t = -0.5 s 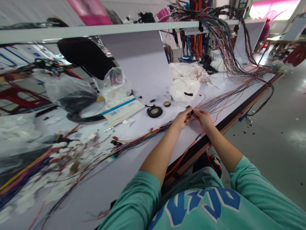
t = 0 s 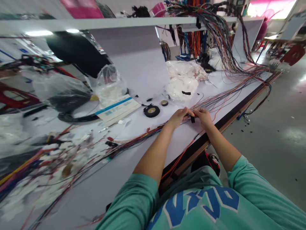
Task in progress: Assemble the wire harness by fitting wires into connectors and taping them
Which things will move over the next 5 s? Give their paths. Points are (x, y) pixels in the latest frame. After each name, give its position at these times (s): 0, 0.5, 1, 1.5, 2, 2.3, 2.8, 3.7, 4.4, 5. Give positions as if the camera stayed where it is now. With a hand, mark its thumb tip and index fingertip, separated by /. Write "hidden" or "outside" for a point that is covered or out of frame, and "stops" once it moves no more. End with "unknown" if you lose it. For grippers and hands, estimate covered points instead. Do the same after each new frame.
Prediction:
small black tape roll: (193, 119) (193, 116) (190, 106) (190, 106) (194, 114) (192, 109) (190, 109) hidden hidden hidden
left hand: (194, 111)/(192, 115) (191, 112)/(192, 113) (188, 109)/(185, 108) (192, 111)/(188, 111) (193, 113)/(192, 111) (189, 111)/(191, 111) (193, 110)/(191, 110) (187, 109)/(186, 110) (185, 113)/(184, 112) (182, 114)/(184, 114)
right hand: (191, 109)/(197, 113) (192, 110)/(194, 111) (192, 111)/(191, 107) (195, 108)/(198, 107) (198, 105)/(200, 109) (190, 113)/(191, 106) (190, 112)/(187, 104) (184, 127)/(179, 129) (195, 114)/(191, 114) (193, 98)/(190, 98)

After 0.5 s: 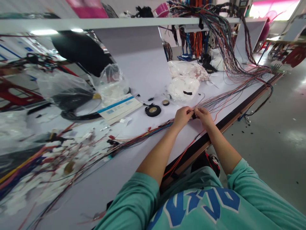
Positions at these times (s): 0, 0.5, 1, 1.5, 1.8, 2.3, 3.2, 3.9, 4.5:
small black tape roll: (194, 116) (191, 106) (192, 106) (195, 114) (193, 109) (191, 109) hidden hidden hidden
left hand: (192, 113)/(193, 113) (189, 109)/(186, 108) (193, 111)/(189, 111) (194, 113)/(193, 112) (190, 111)/(192, 111) (194, 111)/(192, 110) (187, 109)/(187, 110) (186, 113)/(185, 112) (183, 114)/(185, 114)
right hand: (193, 110)/(195, 111) (193, 111)/(192, 108) (196, 108)/(199, 107) (199, 105)/(201, 110) (191, 113)/(192, 106) (190, 112)/(189, 104) (185, 127)/(179, 128) (196, 114)/(192, 114) (194, 98)/(191, 98)

